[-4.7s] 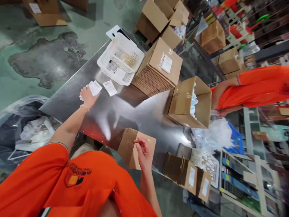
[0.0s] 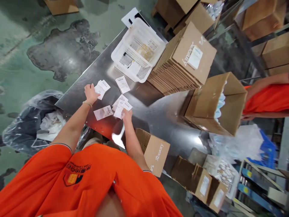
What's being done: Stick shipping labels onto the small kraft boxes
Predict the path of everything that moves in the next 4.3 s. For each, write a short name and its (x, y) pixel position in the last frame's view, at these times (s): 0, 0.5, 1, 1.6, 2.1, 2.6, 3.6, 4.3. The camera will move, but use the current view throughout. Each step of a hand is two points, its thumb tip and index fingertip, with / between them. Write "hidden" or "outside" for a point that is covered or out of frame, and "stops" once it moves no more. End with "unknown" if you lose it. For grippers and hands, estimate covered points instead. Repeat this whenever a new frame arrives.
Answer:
fan-folded strip of shipping labels: (122, 109) (118, 105) (112, 107) (116, 115) (117, 136) (115, 128) (128, 168) (133, 168)
left hand: (100, 95)/(96, 88) (100, 92)/(96, 91) (112, 109)/(110, 107) (116, 119)/(115, 114) (118, 141)/(116, 133) (117, 137)/(114, 126) (119, 169)/(113, 157) (128, 179)/(124, 171)
right hand: (123, 109)/(126, 107) (121, 103)/(125, 100) (115, 107)/(116, 109) (158, 65)/(155, 66) (212, 70)/(189, 69) (172, 65)/(172, 64) (152, 160)/(149, 161) (147, 157)/(144, 159)

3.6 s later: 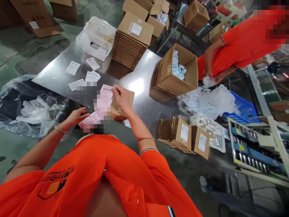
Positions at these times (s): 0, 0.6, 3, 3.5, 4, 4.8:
fan-folded strip of shipping labels: (98, 108) (103, 108) (112, 123) (112, 124) (113, 125) (106, 125)
left hand: (92, 114)/(87, 109) (97, 114)/(96, 115) (115, 123)/(112, 124) (116, 123)/(112, 124) (116, 126)/(114, 127) (105, 130)/(103, 129)
right hand: (109, 86)/(111, 93) (111, 94)/(112, 100) (116, 114)/(114, 117) (116, 115)/(113, 118) (117, 113)/(117, 121) (133, 107)/(133, 110)

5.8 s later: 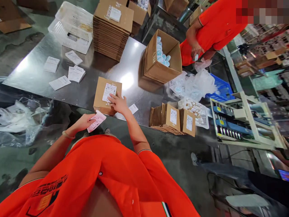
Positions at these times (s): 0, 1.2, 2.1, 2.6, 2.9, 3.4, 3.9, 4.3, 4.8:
fan-folded strip of shipping labels: (96, 121) (100, 117) (106, 114) (107, 111) (104, 115) (95, 116) (106, 117) (94, 120) (101, 121)
small flat kraft box: (108, 94) (113, 94) (135, 89) (135, 89) (135, 89) (135, 89) hidden hidden hidden
small flat kraft box: hidden (116, 94) (116, 94) (116, 94) (116, 94) (113, 93) (141, 85) (136, 88) (136, 88)
white shipping label: (109, 93) (113, 94) (136, 89) (136, 89) (136, 89) (136, 89) hidden hidden hidden
white shipping label: hidden hidden hidden (111, 96) (108, 93) (109, 93) (140, 84) (137, 87) (137, 87)
left hand: (96, 120)/(96, 121) (101, 114)/(102, 103) (112, 112)/(107, 106) (112, 121)/(109, 118) (108, 124)/(105, 123) (97, 108)/(93, 102) (110, 117)/(107, 111) (84, 108)/(78, 108) (107, 122)/(102, 117)
right hand: (111, 104)/(107, 99) (119, 101)/(122, 97) (106, 109)/(107, 107) (115, 92)/(114, 93) (111, 86)/(112, 81) (113, 92)/(118, 87) (138, 92)/(141, 91) (98, 124)/(99, 120) (102, 120)/(102, 120)

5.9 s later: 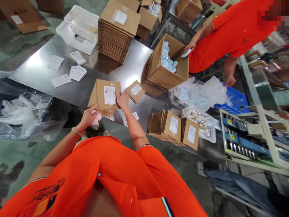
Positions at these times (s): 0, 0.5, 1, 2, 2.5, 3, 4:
fan-folded strip of shipping labels: (96, 119) (95, 116) (89, 126) (92, 125) (92, 115) (94, 116) (90, 118)
small flat kraft box: (109, 95) (135, 91) (135, 91) (135, 91) (135, 91) hidden hidden
small flat kraft box: hidden (104, 96) (104, 96) (104, 96) (106, 96) (136, 85) (135, 88)
left hand: (100, 112)/(100, 107) (94, 116)/(90, 106) (81, 116)/(82, 113) (89, 122)/(89, 127) (95, 110)/(93, 101) (97, 114)/(97, 111) (96, 121)/(93, 116)
right hand: (114, 93)/(118, 90) (116, 103)/(120, 96) (86, 120)/(88, 119) (104, 90)/(108, 82) (118, 97)/(121, 96) (137, 91)/(140, 91) (93, 120)/(94, 119)

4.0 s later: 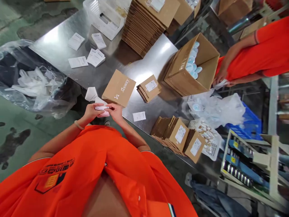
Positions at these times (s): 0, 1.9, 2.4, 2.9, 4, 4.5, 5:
fan-folded strip of shipping labels: (100, 107) (104, 111) (104, 112) (100, 111) (108, 112) (108, 106) (103, 106)
small flat kraft box: (120, 88) (123, 88) (155, 82) (156, 81) (156, 81) (156, 81) hidden
small flat kraft box: hidden hidden (122, 88) (122, 88) (122, 88) (126, 88) (156, 83)
left hand: (105, 112)/(103, 106) (107, 108)/(105, 107) (105, 116)/(105, 106) (98, 102)/(97, 99) (109, 114)/(105, 114) (112, 103)/(113, 95) (105, 109)/(103, 99)
right hand: (103, 109)/(104, 108) (131, 96)/(130, 96) (145, 91)/(149, 90) (103, 108)/(105, 106) (127, 81)/(132, 77) (132, 91)/(134, 90) (117, 105)/(119, 101)

